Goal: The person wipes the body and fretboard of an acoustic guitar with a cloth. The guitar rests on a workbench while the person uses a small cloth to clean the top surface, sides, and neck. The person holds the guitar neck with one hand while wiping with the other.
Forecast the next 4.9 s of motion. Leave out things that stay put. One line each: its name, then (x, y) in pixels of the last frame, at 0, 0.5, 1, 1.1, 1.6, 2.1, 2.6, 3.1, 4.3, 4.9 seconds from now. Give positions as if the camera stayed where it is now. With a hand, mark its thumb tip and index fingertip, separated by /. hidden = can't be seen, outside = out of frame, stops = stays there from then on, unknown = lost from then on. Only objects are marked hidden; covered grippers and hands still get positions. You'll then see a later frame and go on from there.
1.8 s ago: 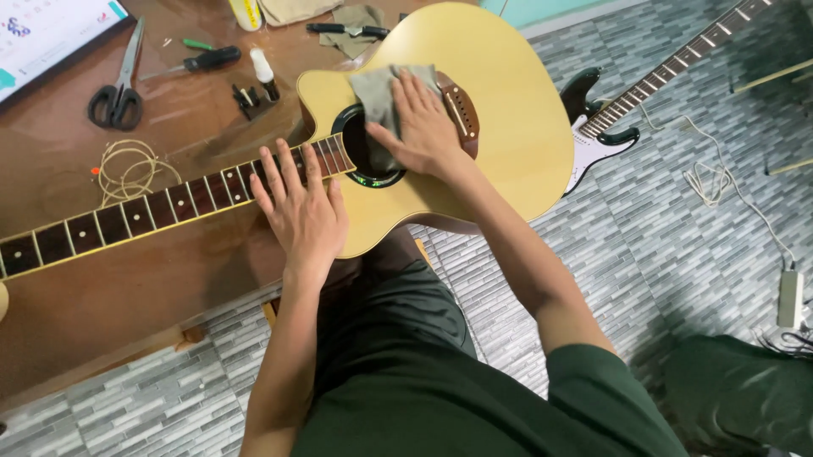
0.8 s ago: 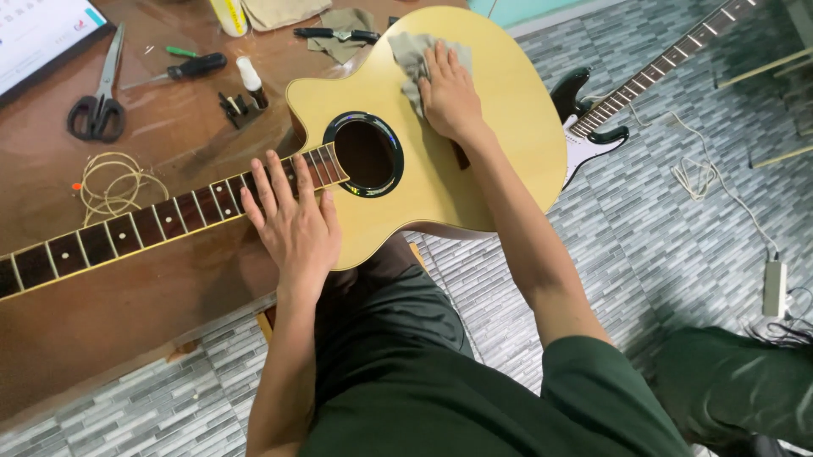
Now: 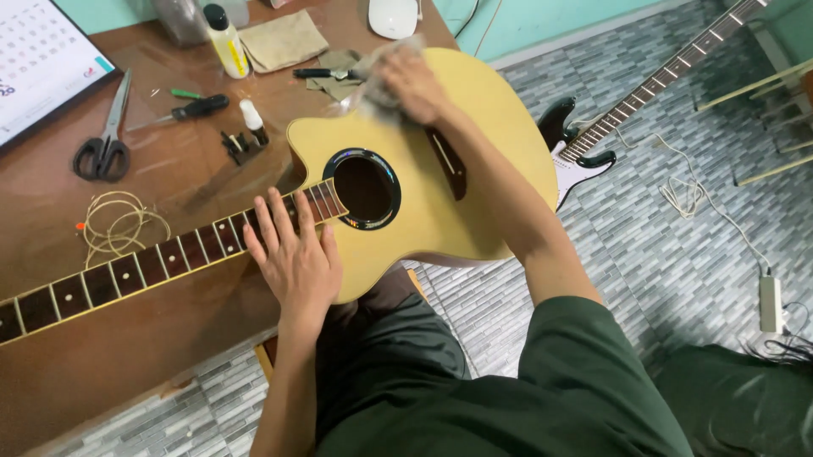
grey cleaning cloth: (385, 79) (505, 148) (427, 73) (430, 79) (475, 224) (537, 169) (534, 164) (520, 253) (528, 141) (522, 109)
right hand: (388, 67)/(382, 60) (504, 154)/(520, 124) (438, 61)/(445, 42) (437, 73)/(441, 45) (477, 234)/(501, 197) (550, 164)/(530, 171) (543, 157)/(525, 159) (472, 247)/(492, 231) (523, 120)/(514, 135) (510, 90)/(495, 106)

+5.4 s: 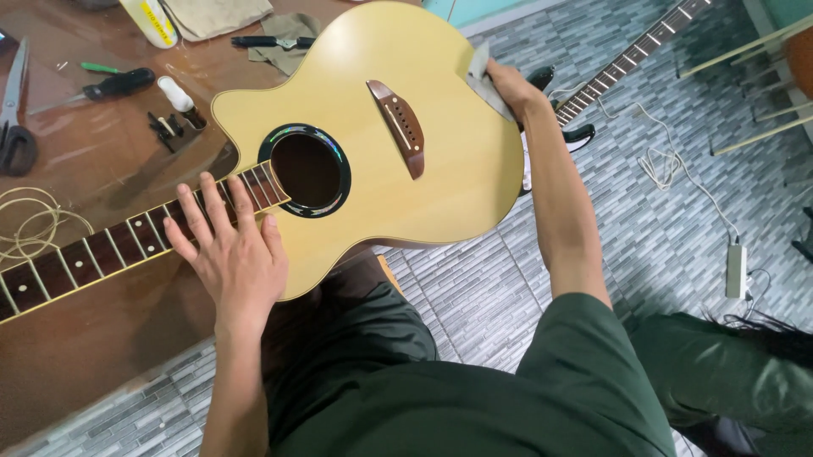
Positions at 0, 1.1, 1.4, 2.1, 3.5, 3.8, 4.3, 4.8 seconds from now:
grey cleaning cloth: (484, 79) (439, 236) (318, 272) (243, 273) (301, 288) (396, 231) (390, 239) (301, 254)
yellow acoustic guitar: (305, 170) (300, 176) (298, 178) (278, 192) (281, 190) (287, 186) (301, 181) (305, 174)
left hand: (270, 215)/(232, 178) (267, 217)/(230, 179) (265, 219)/(232, 183) (186, 209)/(209, 195) (203, 209)/(210, 206) (208, 213)/(211, 207) (212, 218)/(215, 219) (214, 220)/(203, 216)
right hand: (478, 54)/(470, 76) (438, 259)/(441, 222) (326, 282)/(306, 269) (245, 315)/(246, 236) (328, 276)/(286, 291) (385, 257)/(382, 226) (372, 258)/(390, 239) (302, 311)/(300, 253)

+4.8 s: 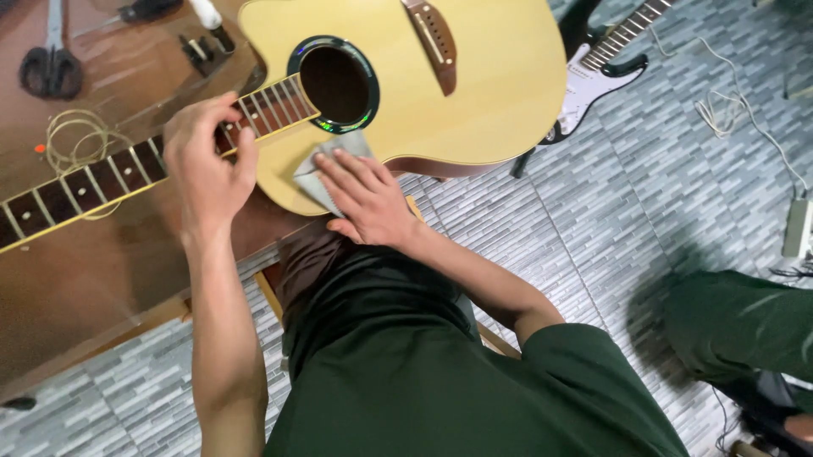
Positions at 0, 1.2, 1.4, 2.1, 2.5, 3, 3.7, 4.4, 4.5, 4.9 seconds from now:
grey cleaning cloth: (330, 171) (315, 24) (253, 37) (265, 5) outside (328, 31) outside outside outside outside
yellow acoustic guitar: (333, 84) (324, 75) (315, 76) (305, 74) (304, 69) (334, 80) (333, 75) (326, 71) (324, 71) (319, 65)
left hand: (246, 129)/(236, 125) (162, 143)/(152, 140) (163, 147)/(152, 143) (163, 146)/(155, 145) (162, 146)/(154, 143) (163, 151)/(154, 146) (158, 143)/(151, 136) (162, 146)/(154, 140) (165, 149)/(158, 144) (166, 148)/(161, 142)
right hand: (332, 226)/(329, 172) outside/(288, 21) (221, 31)/(246, 45) (269, 49)/(241, 3) (252, 41)/(228, 4) outside/(327, 16) outside outside outside outside

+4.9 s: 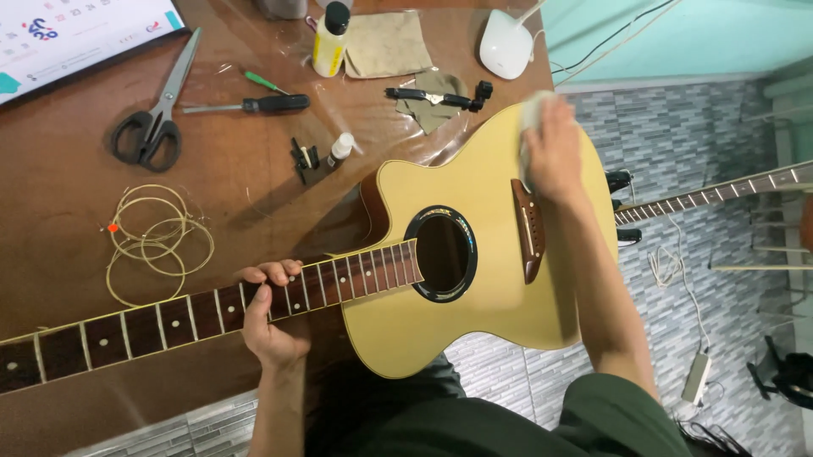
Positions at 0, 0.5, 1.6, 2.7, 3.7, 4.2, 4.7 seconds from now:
grey cleaning cloth: (532, 133) (540, 112) (565, 137) (517, 107) (595, 157) (512, 131) (496, 108)
yellow acoustic guitar: (441, 253) (446, 254) (449, 256) (445, 259) (445, 258) (447, 265) (447, 271)
right hand: (529, 132)/(543, 103) (539, 93)/(533, 115) (565, 150)/(573, 129) (524, 115)/(520, 113) (585, 172)/(575, 168) (520, 157)/(503, 154) (504, 116)/(498, 110)

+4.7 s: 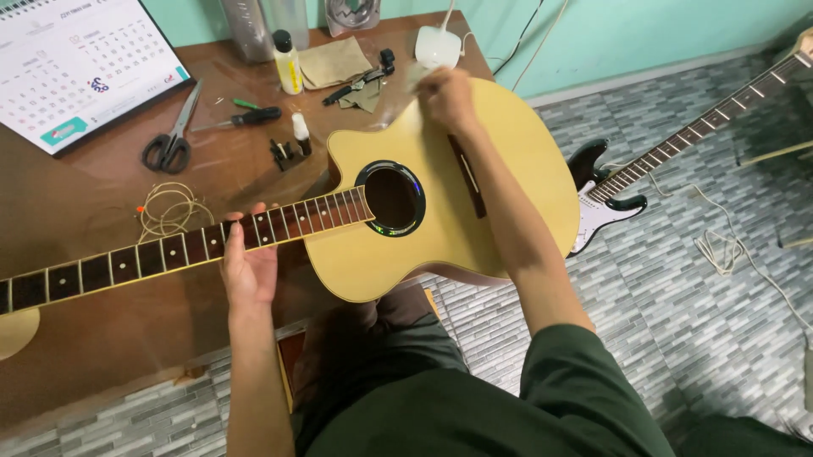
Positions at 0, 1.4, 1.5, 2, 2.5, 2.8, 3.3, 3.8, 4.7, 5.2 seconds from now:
grey cleaning cloth: (420, 81) (456, 84) (432, 94) (437, 93) (469, 84) (420, 97) (411, 134) (434, 146) (431, 109) (483, 204)
right hand: (429, 86)/(422, 82) (460, 88)/(453, 82) (440, 93)/(434, 87) (448, 83)/(447, 83) (464, 80)/(464, 75) (425, 91)/(416, 84) (424, 143)/(412, 135) (447, 160)/(436, 158) (447, 124)/(438, 124) (482, 222)/(482, 210)

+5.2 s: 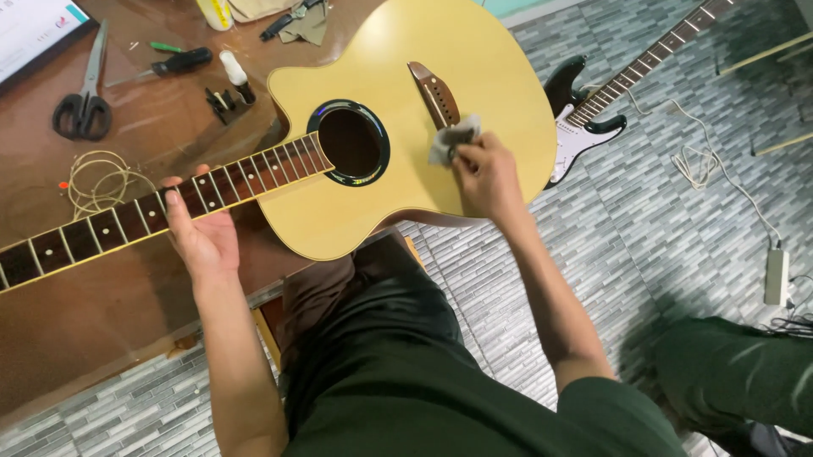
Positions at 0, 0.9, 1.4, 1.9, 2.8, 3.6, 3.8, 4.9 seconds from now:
grey cleaning cloth: (452, 140) (420, 52) (445, 166) (468, 154) (406, 68) (423, 92) (408, 71) (408, 71)
right hand: (453, 161)/(452, 147) (439, 67)/(422, 62) (449, 192)/(439, 177) (484, 167)/(481, 160) (420, 62)/(411, 58) (442, 81)/(430, 85) (430, 65)/(417, 71) (428, 69)/(422, 65)

